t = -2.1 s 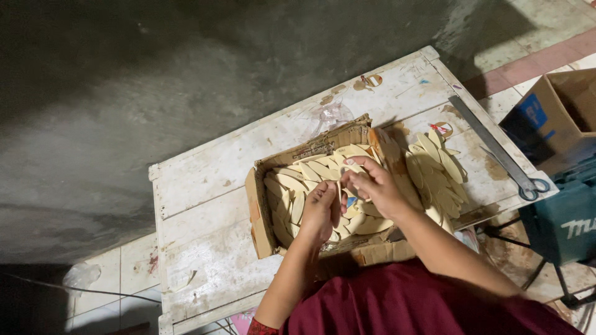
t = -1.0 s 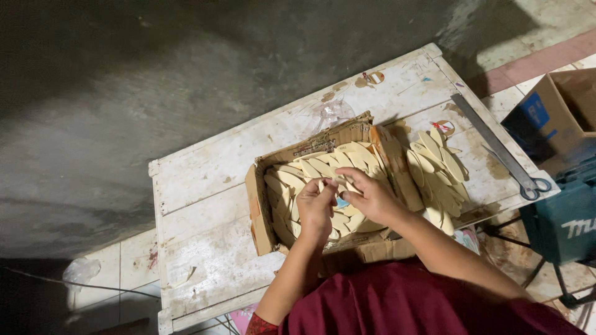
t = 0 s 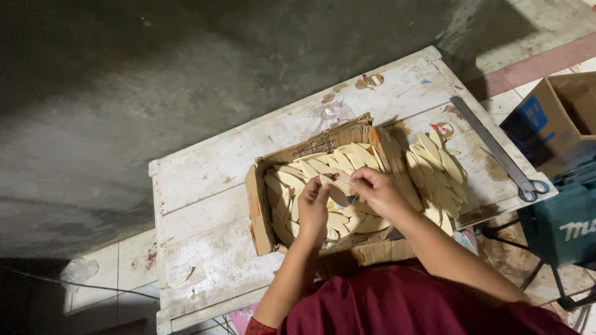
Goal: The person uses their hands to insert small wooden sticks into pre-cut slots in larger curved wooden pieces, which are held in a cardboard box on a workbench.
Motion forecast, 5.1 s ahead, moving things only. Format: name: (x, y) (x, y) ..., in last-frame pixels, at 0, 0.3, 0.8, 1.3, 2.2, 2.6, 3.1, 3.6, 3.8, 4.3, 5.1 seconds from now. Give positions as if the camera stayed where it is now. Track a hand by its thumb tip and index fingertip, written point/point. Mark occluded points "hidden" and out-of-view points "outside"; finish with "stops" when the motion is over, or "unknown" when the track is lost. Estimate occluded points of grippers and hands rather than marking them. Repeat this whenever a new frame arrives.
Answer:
roll of cream tape: hidden hidden hidden hidden hidden hidden (356, 216) hidden hidden hidden (361, 203)
left hand: (326, 189)/(329, 179) (338, 188)/(339, 179) (342, 188)/(342, 183) (343, 192)/(344, 184) (329, 183)/(337, 180) (333, 186)/(337, 185) (320, 186)/(323, 183) (329, 188)/(331, 185) (329, 188)/(331, 185) (326, 189)/(328, 188) (314, 178)/(315, 176)
right hand: (355, 186)/(351, 185) (344, 187)/(343, 188) (342, 187)/(345, 191) (340, 185)/(345, 190) (343, 188)/(343, 194) (341, 192)/(344, 194) (348, 192)/(345, 193) (348, 205)/(348, 207) (345, 194)/(347, 203) (342, 194)/(353, 202) (347, 185)/(337, 178)

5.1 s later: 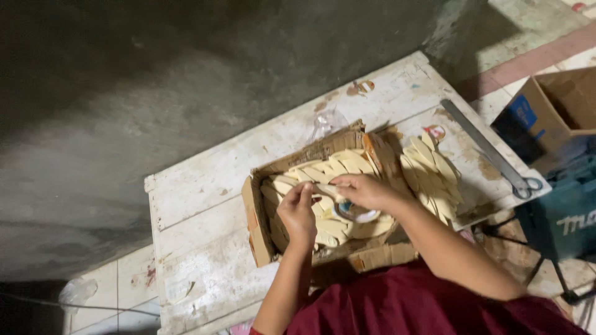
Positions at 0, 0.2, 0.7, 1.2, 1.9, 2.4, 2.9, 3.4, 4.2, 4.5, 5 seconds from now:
cream leaf-shaped flat piece: (325, 189) (325, 185) (326, 187) (324, 191) (321, 193) (322, 193) (327, 193) (326, 193) (329, 190) (329, 195) (336, 196)
left hand: (308, 185)/(309, 183) (307, 180)/(308, 178) (310, 184)/(311, 181) (311, 186)/(312, 184) (309, 190)/(310, 187) (310, 189)/(312, 186) (322, 193)/(323, 192) (318, 194)/(319, 193) (315, 188)/(319, 188) (320, 196)/(324, 194) (327, 200)/(331, 200)
right hand: (341, 191)/(331, 184) (342, 192)/(337, 184) (336, 194)/(342, 195) (331, 188)/(342, 194) (332, 187)/(340, 190) (336, 189)/(338, 197) (336, 196)/(340, 190) (338, 196)/(341, 200) (336, 185)/(339, 191) (337, 188)/(339, 194) (345, 197)/(345, 195)

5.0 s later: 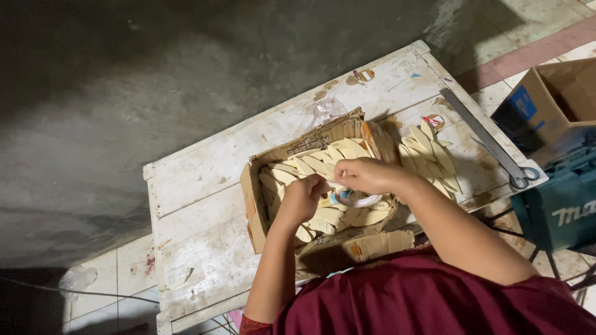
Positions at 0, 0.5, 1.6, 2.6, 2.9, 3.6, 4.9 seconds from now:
left hand: (324, 188)/(328, 189) (323, 191)/(326, 191) (326, 189)/(331, 193) (324, 186)/(331, 190) (329, 196)/(335, 198) (338, 193)/(339, 200) (336, 191)/(338, 195)
right hand: (342, 185)/(342, 183) (346, 193)/(340, 191) (349, 187)/(349, 187) (344, 184)/(343, 185) (347, 186)/(348, 190) (345, 190)/(349, 193) (344, 195)/(346, 195)

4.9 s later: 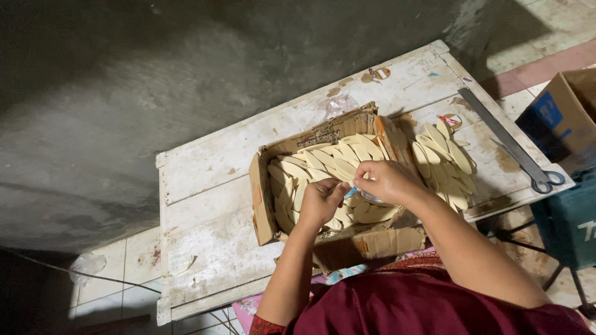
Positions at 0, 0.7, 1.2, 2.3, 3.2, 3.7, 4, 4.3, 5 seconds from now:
cream leaf-shaped flat piece: (349, 185) (346, 183) (349, 189) (354, 188) (348, 203) (346, 192) (345, 189) (345, 185) (344, 178)
roll of cream tape: (372, 195) hidden hidden hidden hidden (361, 183) (361, 192) (359, 179) (359, 171)
left hand: (346, 184)/(349, 189) (349, 187)/(349, 191) (349, 192)/(352, 199) (348, 193)/(350, 203) (352, 209)/(350, 216) (354, 196)/(352, 207) (355, 187)/(351, 190) (352, 176)/(352, 184) (339, 168)/(351, 180)
right hand: (355, 186)/(357, 187) (357, 182)/(354, 181) (356, 188)/(359, 192) (356, 194)/(353, 186) (358, 201)/(356, 202) (359, 183)/(353, 165) (351, 179)/(349, 169) (348, 168)/(349, 159) (350, 170)/(352, 156)

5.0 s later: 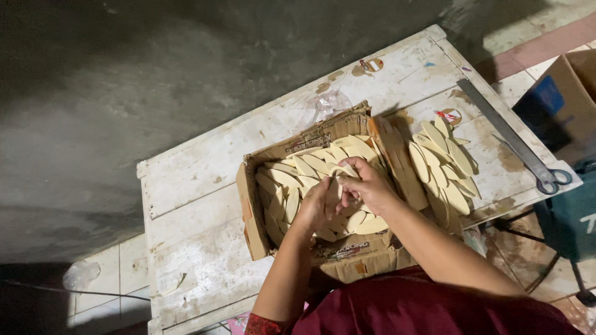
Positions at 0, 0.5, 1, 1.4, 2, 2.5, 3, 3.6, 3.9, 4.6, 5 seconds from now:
cream leaf-shaped flat piece: (332, 190) (320, 182) (320, 182) (323, 186) (323, 185) (318, 185) (318, 186) (317, 184) stops
roll of cream tape: (348, 181) (350, 178) (352, 183) (351, 183) (351, 183) (352, 184) (353, 186) (350, 187) (351, 187) (342, 194) (347, 189)
left hand: (327, 179)/(341, 191) (317, 175)/(315, 170) (316, 180)/(313, 179) (320, 183)/(317, 183) (305, 181)/(312, 184) (321, 185)/(319, 186) (321, 184)/(320, 187) (329, 187)/(325, 192) (331, 188)/(328, 192) (331, 186)/(332, 195) (332, 184)/(333, 193)
right hand: (339, 181)/(341, 164) (343, 181)/(343, 166) (339, 188)/(341, 167) (341, 184)/(341, 170) (340, 182)/(338, 168) (343, 180)/(342, 172) (343, 191)/(343, 172) (340, 193)/(336, 175) (338, 193)/(333, 176) (336, 190)/(326, 179) (342, 195)/(339, 180)

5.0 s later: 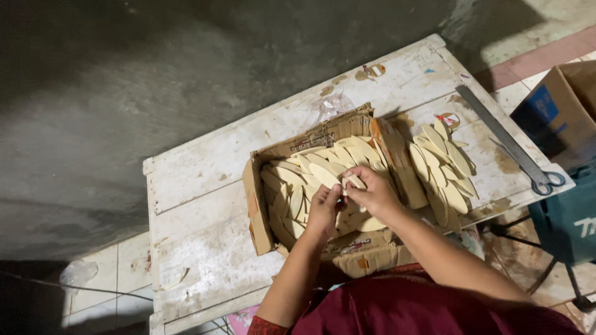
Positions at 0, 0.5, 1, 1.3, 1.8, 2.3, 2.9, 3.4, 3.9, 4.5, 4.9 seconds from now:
cream leaf-shaped flat piece: (326, 178) (327, 180) (327, 181) (318, 179) (324, 177) (328, 167) (330, 161) (317, 159) (320, 165) (314, 166) (316, 170)
roll of cream tape: (355, 186) (356, 194) (355, 199) (357, 202) (358, 185) (358, 175) (353, 173) (355, 180) (351, 173) stops
left hand: (339, 183)/(340, 191) (338, 184)/(339, 191) (337, 185)/(338, 190) (328, 181)/(329, 189) (338, 185)/(339, 190) (343, 180)/(341, 183) (337, 174)/(335, 178) (335, 169)/(331, 175) stops
right hand: (350, 192)/(347, 177) (351, 193)/(351, 174) (350, 193)/(350, 176) (353, 189)/(356, 175) (346, 192)/(347, 173) (349, 182)/(347, 164) (348, 179)/(344, 163) (353, 170)/(352, 157) (336, 177)/(339, 158) (336, 179)/(338, 159) (336, 175)/(333, 167)

